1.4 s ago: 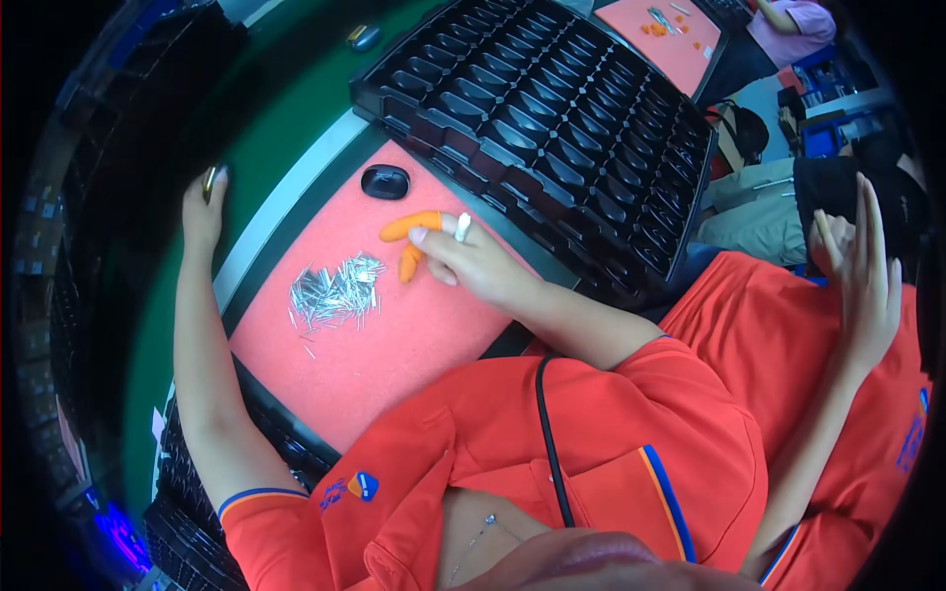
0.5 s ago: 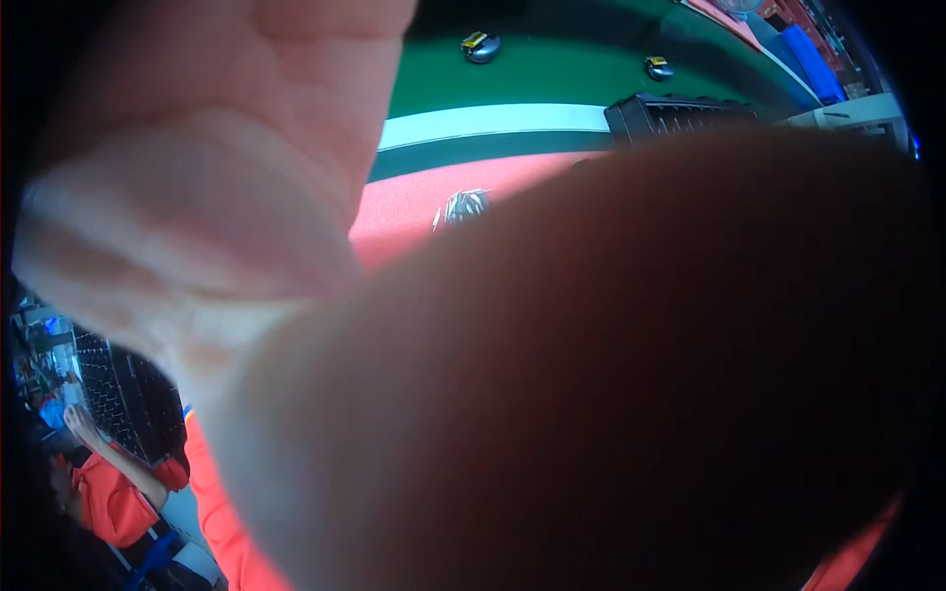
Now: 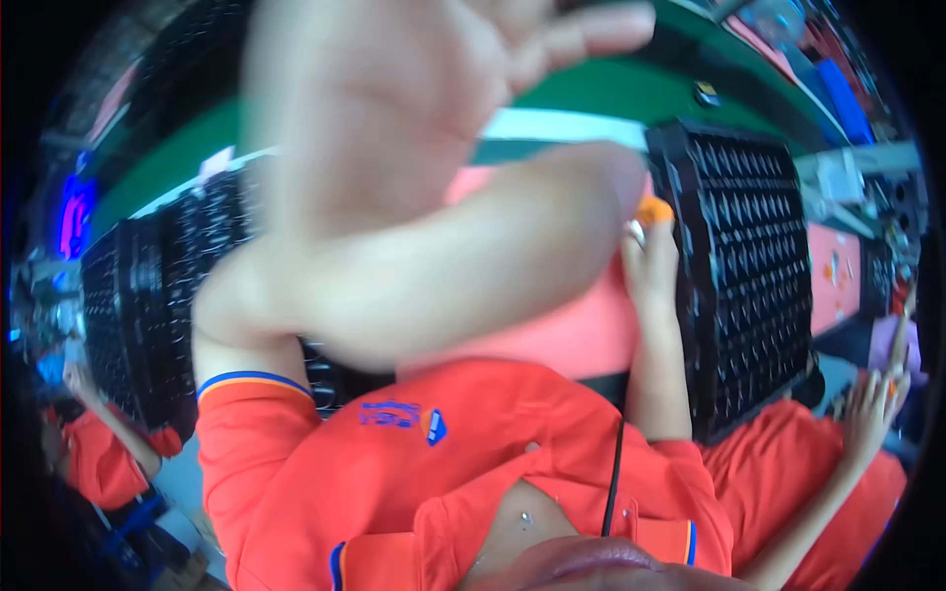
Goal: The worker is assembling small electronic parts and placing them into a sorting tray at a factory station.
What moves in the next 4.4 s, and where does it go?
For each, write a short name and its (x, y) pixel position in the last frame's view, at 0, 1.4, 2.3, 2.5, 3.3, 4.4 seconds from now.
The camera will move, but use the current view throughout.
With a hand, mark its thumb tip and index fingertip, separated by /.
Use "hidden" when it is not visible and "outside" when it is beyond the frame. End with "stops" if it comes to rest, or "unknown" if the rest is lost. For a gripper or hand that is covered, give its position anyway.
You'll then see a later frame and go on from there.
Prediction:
white-handled pin tool: (636, 232) (607, 225) stops
left hand: (647, 172)/outside (497, 129)/(509, 109) (490, 153)/(513, 151) (490, 154)/(514, 153) (493, 162)/(516, 165) (496, 166)/(518, 167)
right hand: (630, 225)/(651, 208) (599, 232)/(616, 203) stops

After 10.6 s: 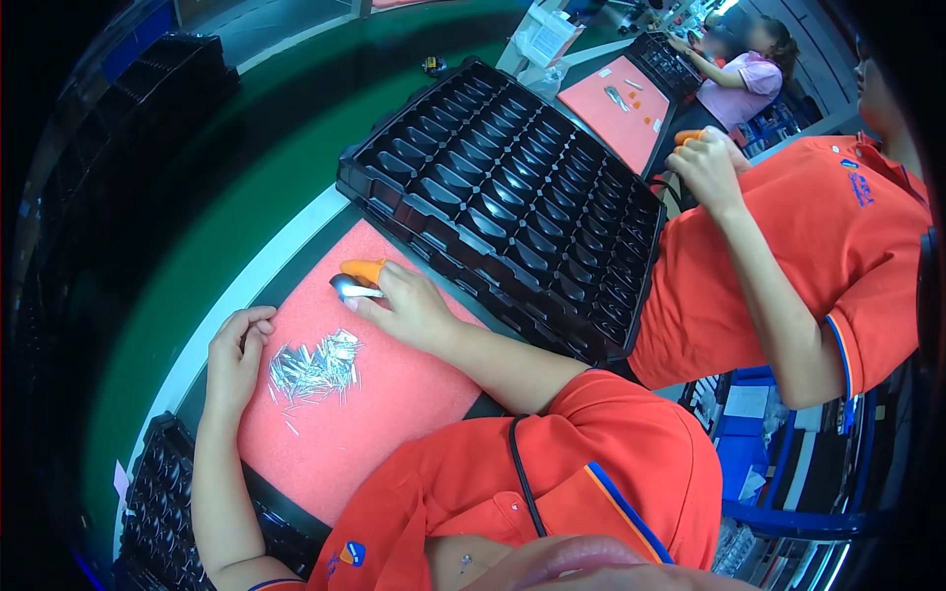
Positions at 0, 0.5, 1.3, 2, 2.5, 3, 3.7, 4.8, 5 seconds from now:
glossy dark oval case shell: (343, 282) (349, 280) (365, 276) (366, 274) (363, 275) (362, 275) (364, 274) (354, 281) (358, 282)
black electronic module with yellow battery: hidden hidden hidden hidden hidden hidden (71, 355) (225, 296) (260, 303)
white-handled pin tool: (361, 291) (364, 285) (383, 268) (385, 267) (381, 268) (382, 270) (385, 266) (382, 270) (390, 255)
left hand: (253, 328)/(268, 316) (258, 328)/(268, 312) (265, 320)/(280, 303) (266, 318)/(279, 301) (269, 316)/(280, 305) (268, 316)/(280, 305) (83, 364)/(71, 334) (204, 295)/(243, 263) (237, 302)/(272, 273)
right hand: (355, 305)/(359, 271) (358, 299)/(354, 265) (370, 278)/(362, 250) (371, 279)/(364, 249) (370, 279)/(364, 250) (367, 280)/(362, 251) (373, 277)/(367, 249) (369, 285)/(364, 249) (378, 270)/(369, 271)

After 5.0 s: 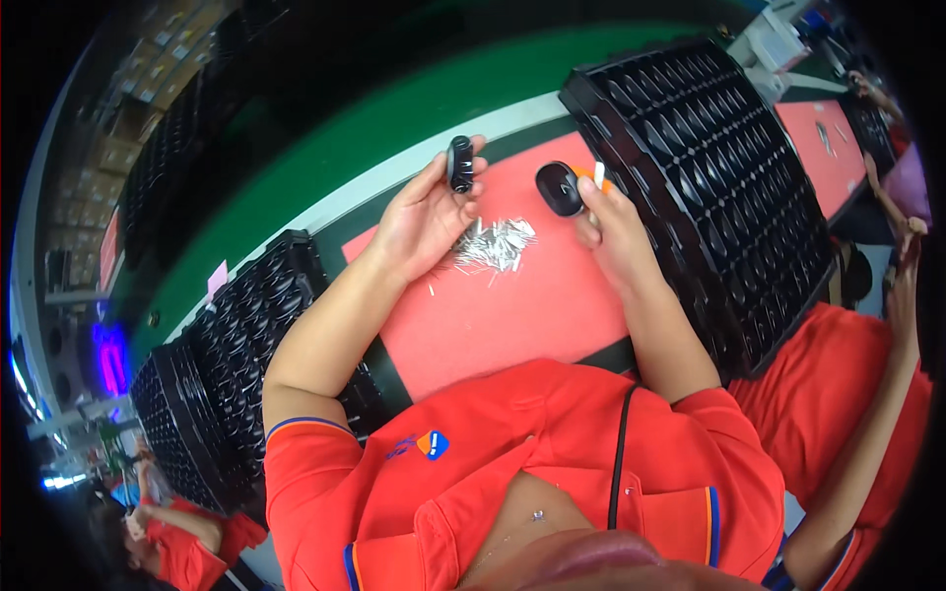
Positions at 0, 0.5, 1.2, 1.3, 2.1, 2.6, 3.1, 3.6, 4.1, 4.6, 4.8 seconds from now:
glossy dark oval case shell: (559, 188) (547, 182) (521, 172) (518, 172) (508, 176) (465, 161) (468, 171) (506, 194) (503, 200) stops
black electronic module with yellow battery: (460, 164) (491, 190) (500, 190) (501, 191) (491, 183) (448, 169) (452, 176) (487, 193) stops
white-handled pin tool: (599, 177) (598, 172) (555, 180) (553, 180) (557, 177) (547, 187) (531, 200) (601, 167) (566, 200) (560, 229) (567, 229)
left hand: (438, 154)/(481, 144) (477, 181)/(497, 164) (491, 187)/(498, 173) (493, 188)/(501, 172) (484, 177)/(488, 159) (441, 152)/(465, 153) (442, 155)/(468, 156) (515, 216)/(497, 157) (518, 222)/(507, 174) stops
right hand: (584, 185)/(572, 183) (569, 178)/(556, 165) (527, 186)/(534, 158) (525, 185)/(534, 155) (533, 193)/(535, 175) (541, 205)/(545, 189) (526, 218)/(538, 199) (553, 179)/(551, 160) (526, 206)/(525, 187) stops

